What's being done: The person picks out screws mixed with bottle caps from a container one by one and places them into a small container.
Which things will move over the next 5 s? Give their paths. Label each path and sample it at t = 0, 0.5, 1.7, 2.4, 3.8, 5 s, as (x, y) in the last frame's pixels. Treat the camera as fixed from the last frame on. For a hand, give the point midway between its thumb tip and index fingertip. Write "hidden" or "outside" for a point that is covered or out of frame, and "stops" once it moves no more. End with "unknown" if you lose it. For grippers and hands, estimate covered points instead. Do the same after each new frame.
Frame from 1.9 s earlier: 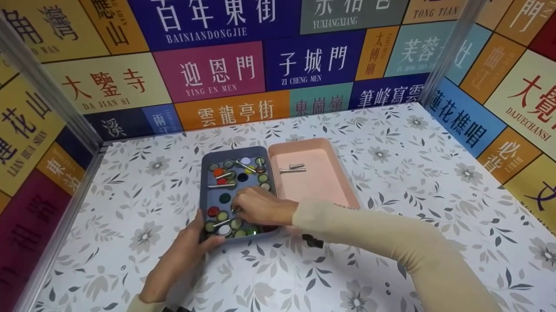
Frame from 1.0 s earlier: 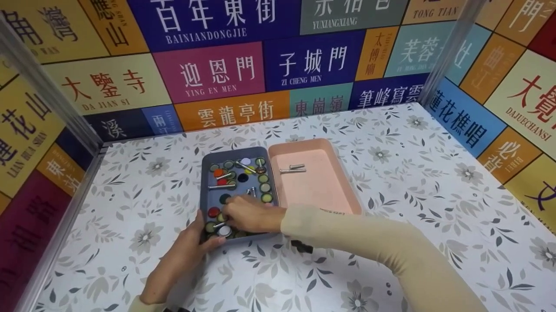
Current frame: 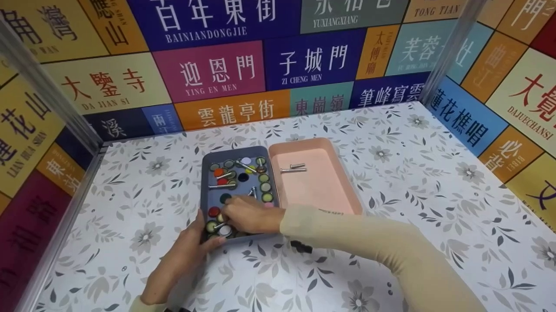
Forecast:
short silver screw: (221, 225) (220, 225) (222, 223) hidden hidden (282, 176)
right hand: (233, 216) (232, 216) (238, 213) (249, 202) (275, 184) (297, 173)

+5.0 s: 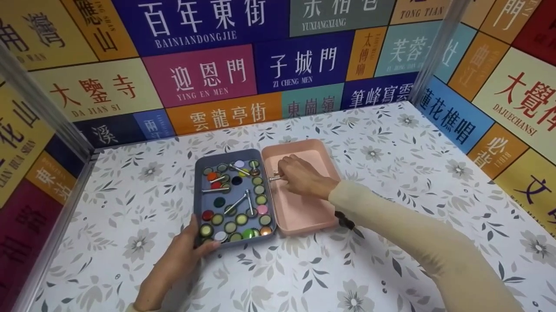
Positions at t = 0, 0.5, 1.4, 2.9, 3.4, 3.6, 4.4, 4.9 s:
short silver screw: (275, 178) (283, 173) (287, 173) (287, 174) hidden hidden hidden (291, 174)
right hand: (290, 175) (298, 168) (300, 167) (297, 165) (286, 168) (278, 171) (266, 182) (263, 190)

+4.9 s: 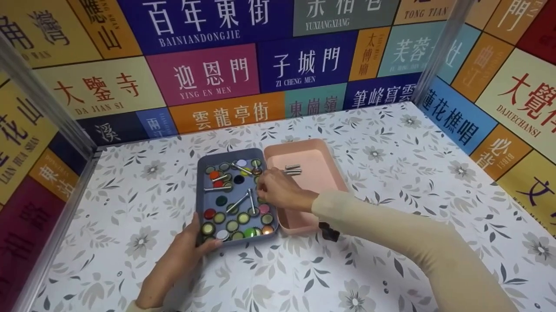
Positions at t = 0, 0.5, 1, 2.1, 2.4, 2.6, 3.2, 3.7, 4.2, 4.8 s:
right hand: (265, 189) (262, 200) (260, 202) (261, 202) (263, 202) (265, 201) (265, 195) (270, 194) (269, 193) (269, 186)

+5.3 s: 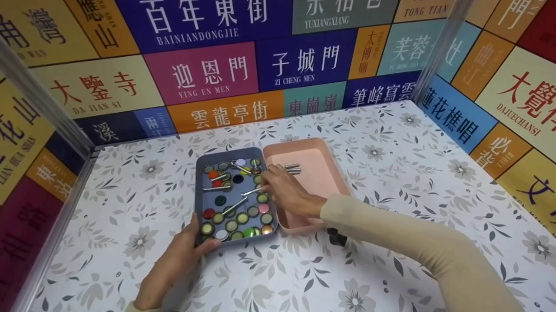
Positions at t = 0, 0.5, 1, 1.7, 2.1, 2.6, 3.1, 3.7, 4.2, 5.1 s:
long silver screw: (254, 192) (260, 188) (267, 184) (277, 180) (281, 173) (288, 175) (289, 178) (293, 177) (292, 176) hidden
right hand: (266, 184) (273, 182) (280, 178) (291, 174) (295, 168) (301, 170) (303, 172) (306, 169) (305, 170) (279, 167)

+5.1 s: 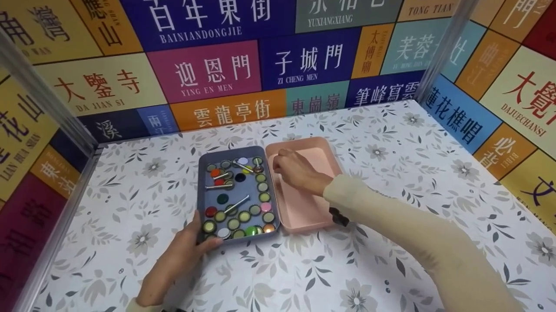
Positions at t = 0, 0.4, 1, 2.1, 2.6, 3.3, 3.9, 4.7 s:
right hand: (281, 166) (273, 169) (264, 177) (250, 195) (250, 197) (250, 199) (252, 195) (261, 189)

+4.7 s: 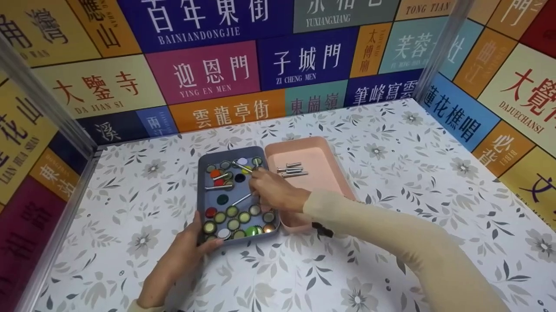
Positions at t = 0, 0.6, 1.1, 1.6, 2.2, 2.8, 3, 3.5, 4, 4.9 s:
long silver screw: (244, 198) (250, 190) (260, 185) (267, 181) (273, 178) (285, 174) (286, 175) (292, 175) (295, 179) (295, 179)
right hand: (261, 189) (271, 183) (276, 179) (285, 176) (292, 172) (304, 169) (304, 170) (309, 169) stops

